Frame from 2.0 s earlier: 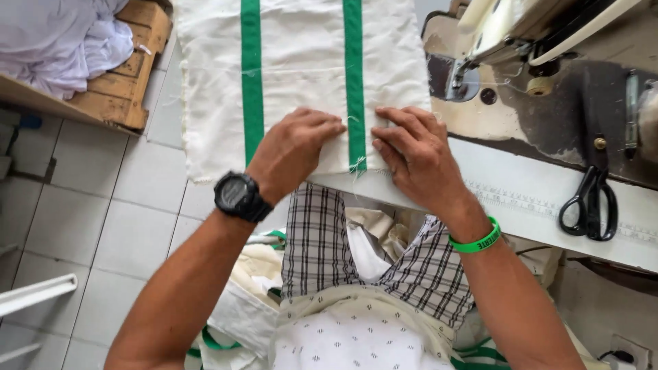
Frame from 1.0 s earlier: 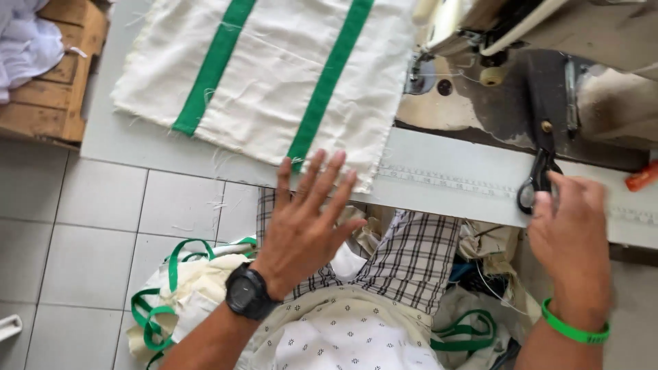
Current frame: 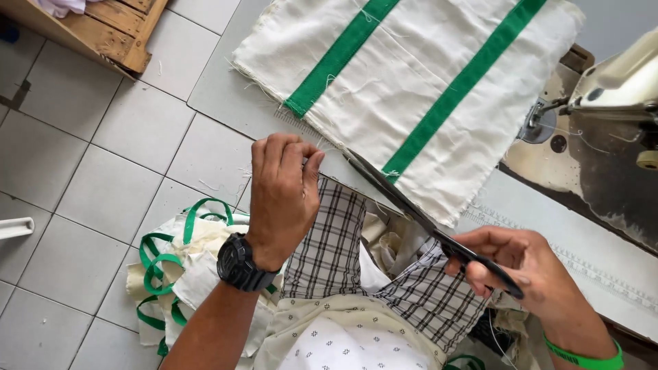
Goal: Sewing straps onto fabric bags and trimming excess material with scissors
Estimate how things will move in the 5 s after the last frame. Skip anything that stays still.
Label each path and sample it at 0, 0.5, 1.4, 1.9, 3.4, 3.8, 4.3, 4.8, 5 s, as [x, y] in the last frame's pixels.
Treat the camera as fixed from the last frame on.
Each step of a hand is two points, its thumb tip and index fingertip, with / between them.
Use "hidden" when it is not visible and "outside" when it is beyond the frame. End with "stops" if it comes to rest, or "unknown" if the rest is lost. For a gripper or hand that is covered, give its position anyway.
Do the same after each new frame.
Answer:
black tailor scissors: [430, 224] [411, 202] [478, 255] [390, 192] [430, 213] [488, 209] [471, 199] stops
left hand: [321, 155]/[314, 155] [321, 154]/[319, 148] [281, 151]/[283, 138] [285, 165]/[290, 152] [248, 198]/[243, 192] [341, 31]/[332, 47] [317, 7]/outside [374, 101]/[400, 60] [347, 137]/[365, 120]
right hand: [467, 266]/[448, 245] [444, 240]/[428, 220] [517, 288]/[494, 265] [439, 219]/[419, 205] [468, 276]/[455, 228] [490, 272]/[494, 233] [476, 255]/[476, 223] [476, 256]/[476, 222] [472, 256]/[472, 228]

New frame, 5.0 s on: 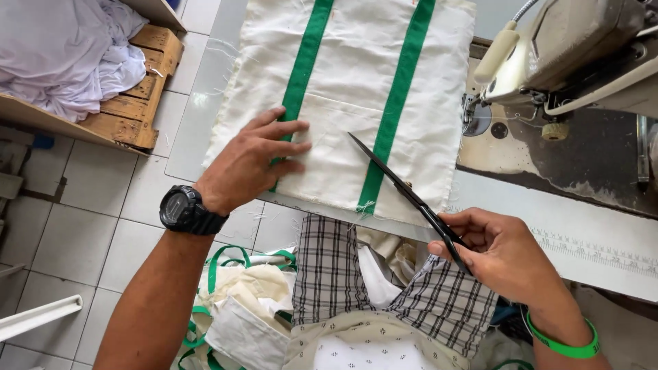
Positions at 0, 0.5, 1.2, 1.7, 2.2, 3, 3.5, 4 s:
white fabric bag with green straps: [344, 98] [341, 107] [341, 107] [349, 112] [300, 87] [279, 105] [269, 135] [288, 139]
black tailor scissors: [413, 200] [414, 200] [409, 201] [420, 209] [477, 229] [486, 250] [482, 310] [451, 284]
left hand: [299, 169]/[310, 151] [277, 201]/[281, 167] [341, 251]/[330, 263] [374, 184]/[357, 195] [348, 185]/[354, 125] [427, 55]/outside [379, 158]/[357, 91] [384, 188]/[344, 117]
right hand: [433, 252]/[433, 225] [434, 253]/[435, 223] [424, 253]/[427, 232] [436, 266]/[436, 241] [489, 292]/[493, 257] [507, 319]/[509, 279] [532, 339]/[502, 331] [471, 343]/[466, 308]

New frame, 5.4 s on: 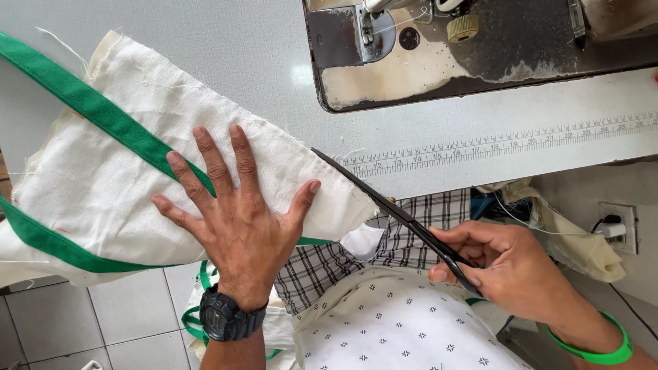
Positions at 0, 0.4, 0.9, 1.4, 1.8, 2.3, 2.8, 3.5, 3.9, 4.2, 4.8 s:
white fabric bag with green straps: [170, 175] [168, 189] [174, 199] [182, 205] [182, 208] [184, 203] [114, 97] [178, 173] [187, 194] [179, 187] [182, 181]
black tailor scissors: [401, 218] [380, 205] [372, 200] [367, 195] [368, 198] [395, 185] [437, 171] [451, 212] [469, 214] [455, 213] [397, 209]
left hand: [319, 183]/[232, 127] [337, 196]/[250, 143] [345, 200]/[263, 150] [353, 208]/[273, 157] [349, 207]/[275, 157] [352, 208]/[275, 153] [61, 20]/[81, 20] [235, 88]/[151, 40] [341, 172]/[294, 97] [306, 187]/[286, 135] [306, 187]/[287, 148]
right hand: [451, 271]/[432, 234] [424, 263]/[413, 227] [409, 257]/[401, 224] [404, 253]/[393, 217] [402, 255]/[396, 228] [422, 240]/[418, 218] [479, 238]/[465, 206] [512, 257]/[473, 227] [513, 261]/[489, 229] [493, 267]/[477, 226] [435, 274]/[427, 226]

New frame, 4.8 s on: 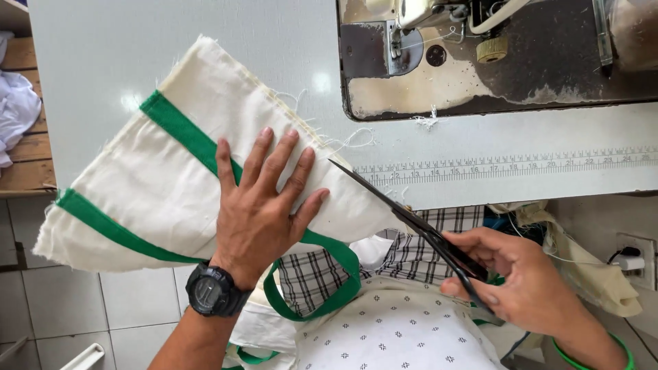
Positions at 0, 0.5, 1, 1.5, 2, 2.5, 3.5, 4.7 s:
white fabric bag with green straps: [211, 175] [207, 170] [213, 179] [214, 180] [215, 179] [242, 197] [263, 216] [264, 219]
black tailor scissors: [411, 221] [387, 200] [377, 197] [372, 195] [370, 191] [402, 225] [376, 207] [350, 184]
left hand: [326, 191]/[312, 153] [328, 189]/[312, 150] [335, 195]/[320, 155] [335, 195]/[311, 155] [336, 196]/[315, 156] [331, 191]/[305, 142] [343, 208]/[286, 141] [348, 212]/[291, 146]
right hand: [445, 288]/[440, 240] [414, 265]/[407, 225] [394, 276]/[406, 230] [387, 273]/[403, 219] [384, 269]/[400, 217] [430, 292]/[426, 244] [397, 279]/[402, 238] [366, 247]/[370, 217]

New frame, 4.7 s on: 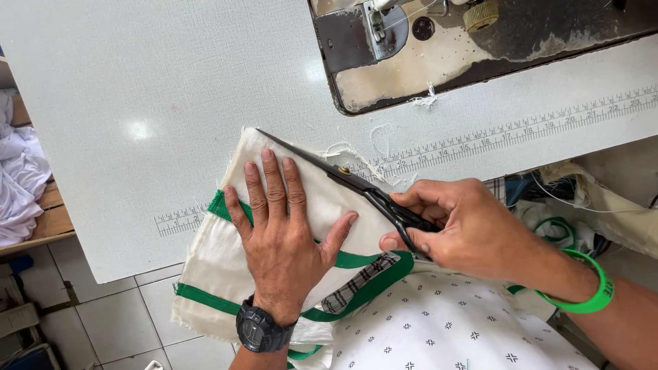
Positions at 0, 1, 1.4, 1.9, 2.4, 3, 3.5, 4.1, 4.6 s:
white fabric bag with green straps: [276, 236] [157, 195] [166, 203] [176, 200] [188, 193] stops
black tailor scissors: [355, 185] [502, 236] [473, 248] [451, 241] [440, 231] [428, 223] [406, 211] [389, 196] [364, 185]
left hand: [358, 213]/[288, 159] [314, 182]/[266, 110] [348, 191]/[296, 136] [371, 200]/[356, 191] [372, 200]/[357, 189] [375, 201]/[353, 186] [375, 203]/[351, 198] stops
right hand: [382, 247]/[381, 214] [544, 307]/[522, 254] [507, 306]/[491, 256] [487, 313]/[481, 262] [486, 297]/[473, 253] [465, 287]/[454, 235] [441, 279]/[431, 230] [417, 263]/[416, 228] [388, 246]/[394, 220]

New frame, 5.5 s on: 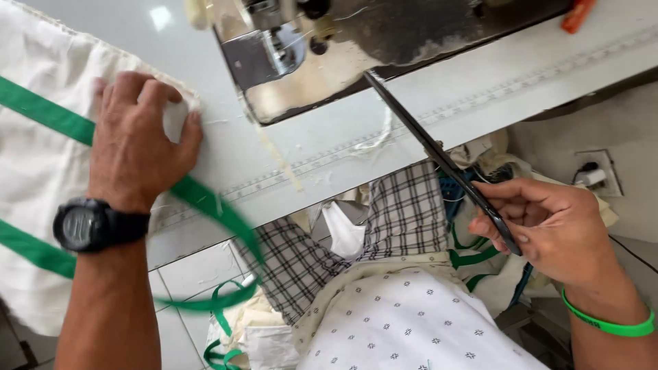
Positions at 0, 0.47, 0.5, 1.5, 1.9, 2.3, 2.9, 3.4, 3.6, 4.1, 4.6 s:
white fabric bag with green straps: [67, 159] [55, 161] [55, 161] [132, 182] [77, 175] [149, 181] [182, 160] [212, 157] [213, 172] [210, 179] [235, 114]
black tailor scissors: [444, 164] [533, 140] [534, 141] [459, 30] [456, 35] [463, 44] stops
left hand: [196, 114]/[174, 97] [441, 183]/[445, 142] [434, 199]/[453, 169] [126, 146]/[94, 177] [94, 159]/[52, 123] [245, 195]/[203, 130] [285, 192]/[239, 112] [263, 150]/[209, 79] [124, 165]/[90, 137] [141, 171]/[63, 136] [218, 119]/[179, 56]
right hand: [503, 227]/[485, 185] [566, 219]/[567, 171] [568, 221]/[566, 169] [496, 82]/[486, 53] [493, 96]/[483, 67] [319, 74]/[308, 47] [315, 29]/[321, 32] [315, 173]/[281, 97] [321, 184]/[288, 88] [315, 194]/[294, 98] [324, 155]/[311, 57]

